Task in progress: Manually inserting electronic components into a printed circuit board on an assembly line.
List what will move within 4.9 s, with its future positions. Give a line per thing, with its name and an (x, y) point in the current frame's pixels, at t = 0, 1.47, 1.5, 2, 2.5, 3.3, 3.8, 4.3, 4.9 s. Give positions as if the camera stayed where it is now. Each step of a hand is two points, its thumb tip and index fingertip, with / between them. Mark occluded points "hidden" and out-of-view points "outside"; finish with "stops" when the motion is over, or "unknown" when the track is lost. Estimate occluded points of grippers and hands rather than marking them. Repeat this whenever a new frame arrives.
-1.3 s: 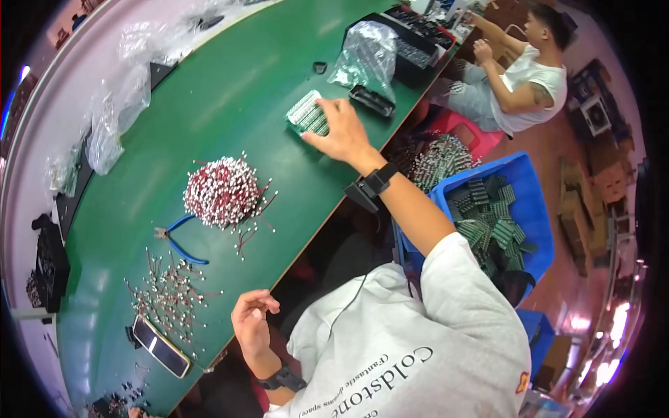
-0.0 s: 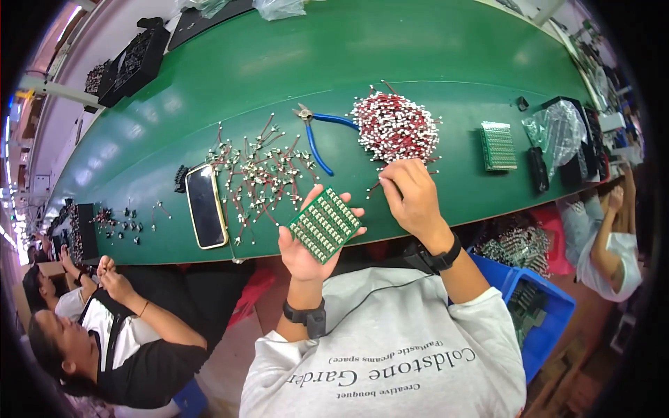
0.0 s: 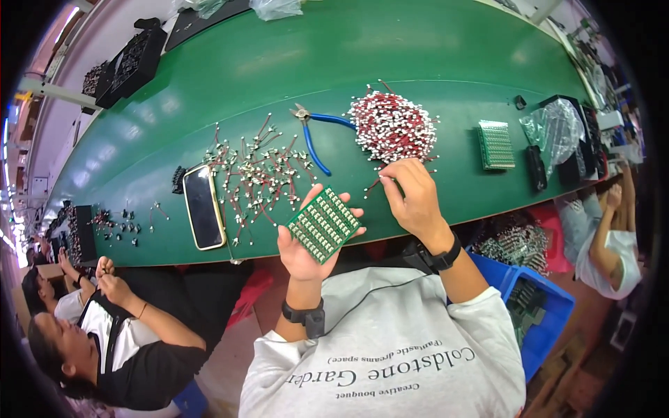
green circuit board panel: (324, 225) (357, 222) (358, 222) (359, 222) (362, 228) (321, 222) (321, 224) (314, 225) (347, 223)
red wire with white connectors: (374, 185) (386, 179) (387, 179) (384, 180) (383, 180) (342, 183) (339, 184) (323, 182) hidden
red wire with white connectors: hidden hidden hidden hidden hidden hidden (389, 155) (350, 190) (363, 193)
left hand: (274, 226)/(318, 184) (358, 224)/(357, 186) (360, 225)/(359, 187) (365, 231)/(365, 195) (367, 237)/(366, 200) (322, 222)/(318, 187) (323, 225)/(316, 189) (315, 224)/(305, 190) (355, 233)/(345, 190)
right hand: (385, 179)/(386, 175) (394, 195)/(396, 192) (391, 196)/(394, 194) (381, 204)/(388, 201) (381, 207)/(387, 204) (401, 151)/(401, 147) (393, 158)/(393, 155) (351, 205)/(350, 202) (367, 204)/(368, 198)

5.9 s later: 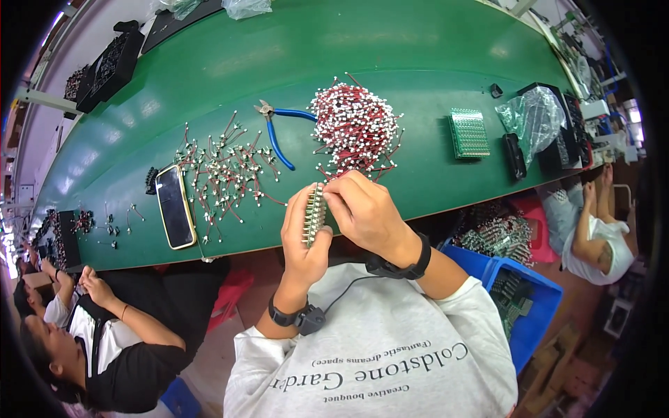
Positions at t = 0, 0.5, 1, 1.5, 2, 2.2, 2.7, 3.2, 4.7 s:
green circuit board panel: (315, 215) (316, 216) (316, 218) (270, 228) (274, 223) (282, 221) (302, 221) hidden (310, 294)
red wire with white connectors: hidden hidden hidden (279, 182) (272, 180) (287, 173) (320, 173) hidden (320, 252)
red wire with white connectors: (325, 184) (323, 186) (322, 188) (280, 191) (286, 185) (288, 182) hidden hidden hidden
red and black wire with white connectors: hidden hidden hidden (319, 193) (313, 190) (303, 198) (318, 190) (336, 213) (328, 263)
left hand: (323, 229)/(313, 187) (327, 232)/(313, 188) (328, 235)/(313, 189) (274, 233)/(257, 195) (272, 230)/(263, 190) (282, 229)/(269, 187) (311, 232)/(292, 187) unknown
right hand: (329, 197)/(331, 191) (330, 192)/(332, 187) (330, 194)/(331, 192) (330, 188)/(328, 181) (313, 175)/(311, 167) (305, 199)/(306, 191) (316, 198)/(315, 190) (338, 217)/(341, 214) (331, 275)/(332, 274)

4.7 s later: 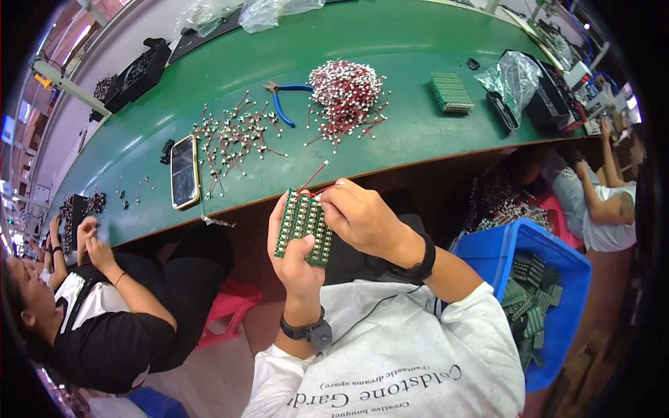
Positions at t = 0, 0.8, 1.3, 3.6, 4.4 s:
green circuit board panel: (304, 228) (309, 222) (308, 208) (300, 194) (308, 189)
red wire with white connectors: (314, 176) (321, 174) (323, 164) (304, 151) (312, 145)
red and black wire with white connectors: (323, 191) (321, 194) (324, 184) (324, 166) (337, 159)
red wire with white connectors: hidden hidden hidden (338, 135) (333, 170)
left hand: (306, 240)/(291, 191) (315, 236)/(294, 187) (315, 223)/(296, 178) (300, 198)/(286, 166) (313, 201)/(292, 159)
right hand: (327, 207)/(327, 203) (325, 201)/(323, 198) (328, 190)/(328, 184) (343, 126)/(340, 122) (335, 174)/(336, 170)

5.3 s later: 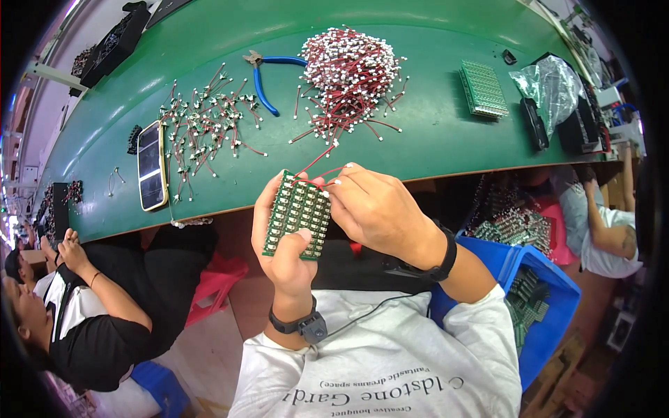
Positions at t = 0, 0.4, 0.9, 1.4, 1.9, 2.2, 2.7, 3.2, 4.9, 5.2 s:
green circuit board panel: (298, 216) (304, 217) (294, 217) (274, 219) (274, 213) (283, 217) (287, 216) (298, 219) (272, 220) (283, 220)
red wire with white connectors: (318, 158) (329, 160) (307, 155) (275, 161) (267, 155) (278, 156) (284, 157) (308, 159) (272, 163) (300, 164)
red wire with white connectors: (329, 172) (338, 172) (321, 167) (290, 171) (284, 161) (294, 165) (301, 166) (323, 170) (287, 170) hidden
red and black wire with white connectors: (327, 185) (335, 186) (322, 181) (311, 184) (310, 174) (322, 179) (326, 179) (339, 182) hidden hidden
red wire with white connectors: (326, 193) (338, 177) (352, 158) (365, 140) (335, 190) (324, 192) (325, 196) (327, 193) (285, 212) (289, 196)
left hand: (302, 236)/(283, 171) (311, 238)/(286, 173) (300, 237)/(268, 173) (275, 235)/(250, 180) (269, 226)/(252, 175) (276, 232)/(261, 176) (283, 231)/(264, 175) (305, 239)/(274, 175) (279, 236)/(249, 182) (299, 236)/(266, 180)
right hand: (335, 201)/(338, 194) (334, 200)/(337, 195) (342, 178)/(351, 168) (386, 138)/(378, 127) (345, 188)/(339, 185) (330, 198)/(329, 190) (336, 200)/(333, 197) (336, 201)/(340, 199) (296, 203)/(294, 197) (294, 203)/(293, 198)

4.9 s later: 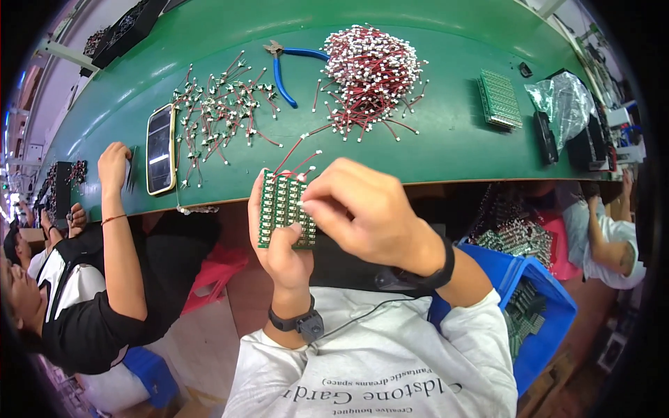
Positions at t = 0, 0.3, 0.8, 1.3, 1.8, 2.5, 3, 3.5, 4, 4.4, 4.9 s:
green circuit board panel: (285, 211) (296, 212) (305, 215) (308, 227) (269, 222) (273, 207) (280, 209) (288, 221) (258, 222) (261, 220) (271, 217)
red wire with white connectors: (290, 154) (318, 157) (327, 160) (324, 175) (274, 171) (288, 153) (298, 155) (302, 172) (259, 170) (256, 168) (285, 162)
red wire with white connectors: (304, 162) hidden hidden hidden (286, 179) (294, 170) (301, 162) (286, 170) (272, 177) (268, 173) hidden
red and black wire with white connectors: hidden hidden hidden hidden (309, 191) hidden hidden hidden (296, 186) (292, 180) hidden
red wire with white connectors: (302, 204) (307, 188) (318, 180) (315, 189) (285, 189) hidden hidden hidden hidden hidden hidden
red wire with white connectors: (319, 129) (319, 129) (319, 129) (319, 129) (305, 135) (272, 185) (281, 182) (286, 192) (265, 187) hidden hidden
red wire with white connectors: hidden hidden hidden hidden hidden hidden hidden hidden (300, 152) (279, 150) (276, 196)
left hand: (291, 228)/(264, 171) (311, 230)/(282, 170) (320, 229)/(290, 171) (316, 246)/(293, 188) (276, 240)/(250, 183) (287, 220)/(255, 169) (292, 222)/(261, 170) (297, 242)/(272, 185) (264, 237)/(241, 184) (268, 234)/(240, 182) (289, 222)/(253, 180)
right hand: (314, 196)/(313, 189) (310, 196)/(311, 190) (322, 201)/(320, 192) (320, 206)/(318, 201) (317, 128)/(312, 126) (282, 194)/(282, 188) (291, 203)/(288, 195) (294, 208)/(295, 204) (307, 149)/(301, 143) (292, 152)/(286, 145) (282, 214)/(282, 205)

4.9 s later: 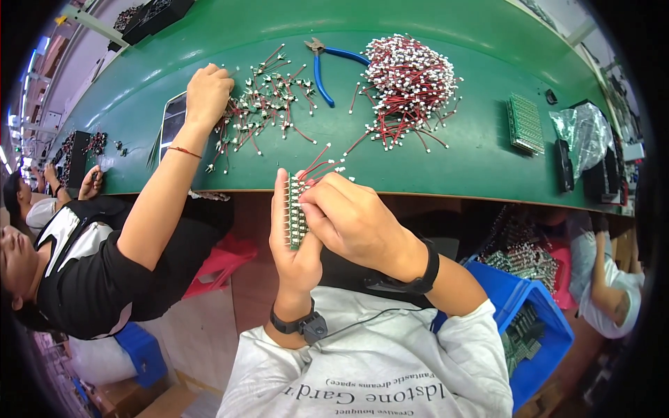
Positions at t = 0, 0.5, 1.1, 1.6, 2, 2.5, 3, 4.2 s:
green circuit board panel: (296, 212) (299, 214) (276, 214) (274, 222) (285, 217) (299, 218) (300, 217) (292, 216)
red wire with white connectors: (316, 159) (316, 162) (285, 162) (281, 170) (293, 163) (315, 164) (318, 166) (297, 160)
red wire with white connectors: (354, 98) (354, 98) (338, 99) (325, 100) (307, 217) (304, 215) (305, 208) hidden
red wire with white connectors: (356, 143) (356, 143) (356, 143) (356, 143) (356, 143) (356, 143) (356, 143) (320, 204)
left hand: (313, 219)/(282, 173) (310, 231)/(280, 173) (288, 233)/(260, 172) (281, 247)/(257, 180) (293, 238)/(273, 179) (320, 223)/(281, 176) (320, 221)/(284, 178) (301, 231)/(282, 177)
right hand: (309, 210)/(310, 201) (314, 211)/(313, 204) (350, 120)/(344, 114) (328, 101)/(325, 97) (312, 208)/(297, 197) (313, 221)/(311, 213) (316, 224)/(312, 217) (328, 204)/(329, 194)

